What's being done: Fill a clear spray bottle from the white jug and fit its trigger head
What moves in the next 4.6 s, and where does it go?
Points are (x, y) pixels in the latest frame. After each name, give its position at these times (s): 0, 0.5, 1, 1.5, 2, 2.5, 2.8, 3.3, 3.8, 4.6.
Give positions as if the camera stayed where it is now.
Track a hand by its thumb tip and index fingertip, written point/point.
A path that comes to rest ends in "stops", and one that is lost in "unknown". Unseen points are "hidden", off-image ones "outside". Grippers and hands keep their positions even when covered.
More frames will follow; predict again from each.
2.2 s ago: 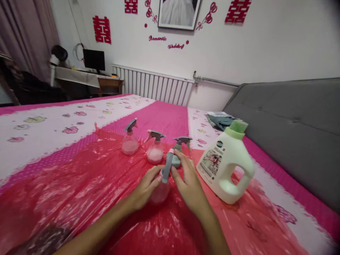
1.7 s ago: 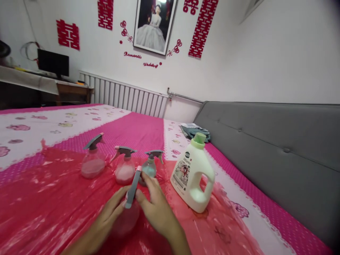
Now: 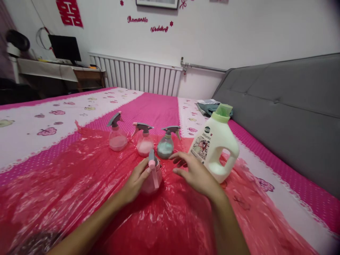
grey and pink trigger head: (152, 160) (155, 161) (154, 160) (155, 163) (157, 160) (155, 161) (160, 156) (155, 157) (156, 155) (154, 159)
left hand: (151, 166)/(157, 160) (153, 168)/(157, 158) (151, 168)/(158, 159) (154, 170)/(158, 162) (154, 168)/(160, 158) (153, 168)/(161, 160) (157, 173)/(159, 162) (156, 172)/(159, 162) stops
right hand: (170, 171)/(165, 163) (156, 173)/(149, 158) (153, 168)/(155, 163) (151, 167)/(155, 163) (149, 168)/(158, 164) (154, 166)/(154, 157) (153, 165)/(157, 159) (155, 160)/(157, 160) (155, 158)/(157, 151) (152, 162)/(145, 151)

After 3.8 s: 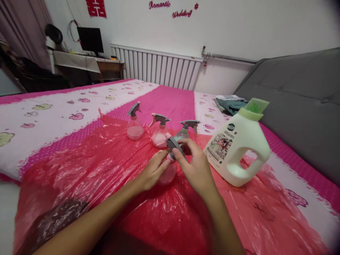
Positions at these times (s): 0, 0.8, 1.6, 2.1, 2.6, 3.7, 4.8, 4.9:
grey and pink trigger head: (174, 146) (173, 149) (173, 150) (174, 150) (174, 153) (172, 153) (175, 148) (175, 148)
right hand: (174, 148)/(175, 142) (172, 152)/(164, 140) (174, 149)/(180, 146) (171, 150)/(180, 155) (170, 167)/(166, 145) (175, 160)/(174, 147) (175, 155)/(177, 157) (175, 155)/(178, 158)

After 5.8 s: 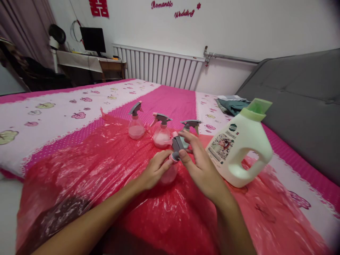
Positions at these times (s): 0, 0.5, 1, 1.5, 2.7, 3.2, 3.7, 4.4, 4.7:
grey and pink trigger head: (177, 145) (174, 147) (176, 148) (176, 144) (175, 142) (176, 141) (174, 142) (173, 144) (170, 145)
left hand: (174, 159)/(178, 159) (176, 166)/(175, 156) (175, 163)/(177, 158) (174, 161)/(177, 148) (177, 152)/(183, 149) (172, 149)/(178, 146) (173, 154)/(177, 147) (173, 153)/(177, 150) (175, 157)/(176, 151)
right hand: (178, 149)/(177, 134) (171, 149)/(168, 141) (168, 159)/(172, 132) (180, 153)/(176, 135) (185, 145)/(183, 137) (185, 145)/(185, 136) (184, 146)/(183, 137) (183, 148)/(181, 138) (181, 149)/(177, 138)

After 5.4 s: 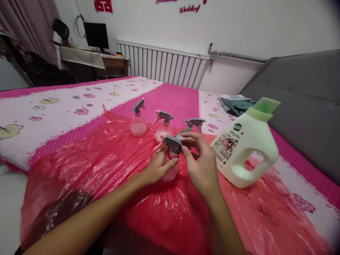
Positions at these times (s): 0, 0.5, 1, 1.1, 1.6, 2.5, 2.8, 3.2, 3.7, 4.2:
grey and pink trigger head: (173, 143) (175, 143) (175, 142) (175, 142) (174, 143) (174, 149) (176, 147) (173, 145) (165, 140) (174, 145)
clear pink spray bottle: (169, 169) (169, 170) (169, 169) (169, 169) (169, 170) (167, 171) (166, 169) (166, 167) (163, 165) (164, 168)
left hand: (178, 156)/(179, 149) (173, 152)/(178, 152) (176, 157)/(177, 148) (176, 157)/(176, 147) (173, 156)/(177, 150) (172, 157)/(176, 154) (170, 156)/(173, 150) (169, 153)/(169, 146) (169, 150)/(170, 143) (171, 157)/(168, 146)
right hand: (184, 148)/(181, 137) (186, 148)/(182, 138) (186, 147)/(182, 138) (186, 147)/(182, 138) (185, 148)/(181, 138) (174, 156)/(174, 149) (174, 155)/(172, 147) (168, 161)/(172, 146) (168, 163)/(174, 143) (179, 145)/(171, 145)

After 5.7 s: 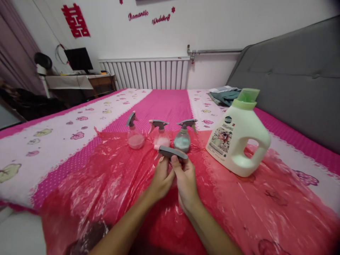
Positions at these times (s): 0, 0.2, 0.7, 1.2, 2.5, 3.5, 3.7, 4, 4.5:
grey and pink trigger head: (172, 154) (175, 153) (173, 150) (173, 134) (185, 129) (186, 135) (185, 135) (184, 136) (191, 131)
clear pink spray bottle: (174, 177) (175, 178) (177, 174) (176, 165) (186, 153) (189, 152) (188, 152) (188, 154) (190, 151)
left hand: (178, 162)/(179, 154) (179, 163)/(182, 159) (178, 161)/(180, 156) (182, 145)/(181, 143) (192, 136)/(192, 139) (191, 144)/(191, 141) (191, 144)/(193, 143) (188, 145)/(188, 142) (195, 142)/(195, 140)
right hand: (173, 153)/(171, 152) (174, 154)/(173, 153) (173, 151)/(172, 151) (174, 134)/(173, 136) (185, 130)/(183, 129) (188, 136)/(185, 136) (188, 136)/(184, 140) (188, 137)/(184, 140) (195, 134)/(190, 135)

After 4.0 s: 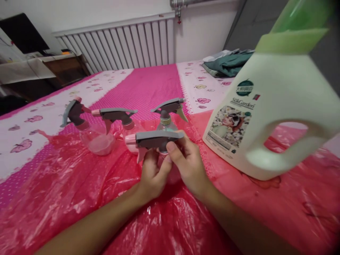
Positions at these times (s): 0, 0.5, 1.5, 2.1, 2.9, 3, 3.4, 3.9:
grey and pink trigger head: (158, 140) (171, 128) (163, 137) (165, 134) stops
left hand: (170, 154)/(170, 144) (180, 147)/(183, 139) (167, 150)/(177, 143) (171, 150)/(176, 141) (174, 156)/(177, 140) (173, 155)/(177, 141) (176, 160)/(181, 144) (171, 156)/(178, 132)
right hand: (165, 141)/(161, 146) (177, 134)/(170, 134) (164, 146)/(162, 146) (168, 144)/(163, 140) (172, 145)/(162, 141) (173, 145)/(163, 142) (163, 150)/(170, 141) (173, 144)/(164, 140)

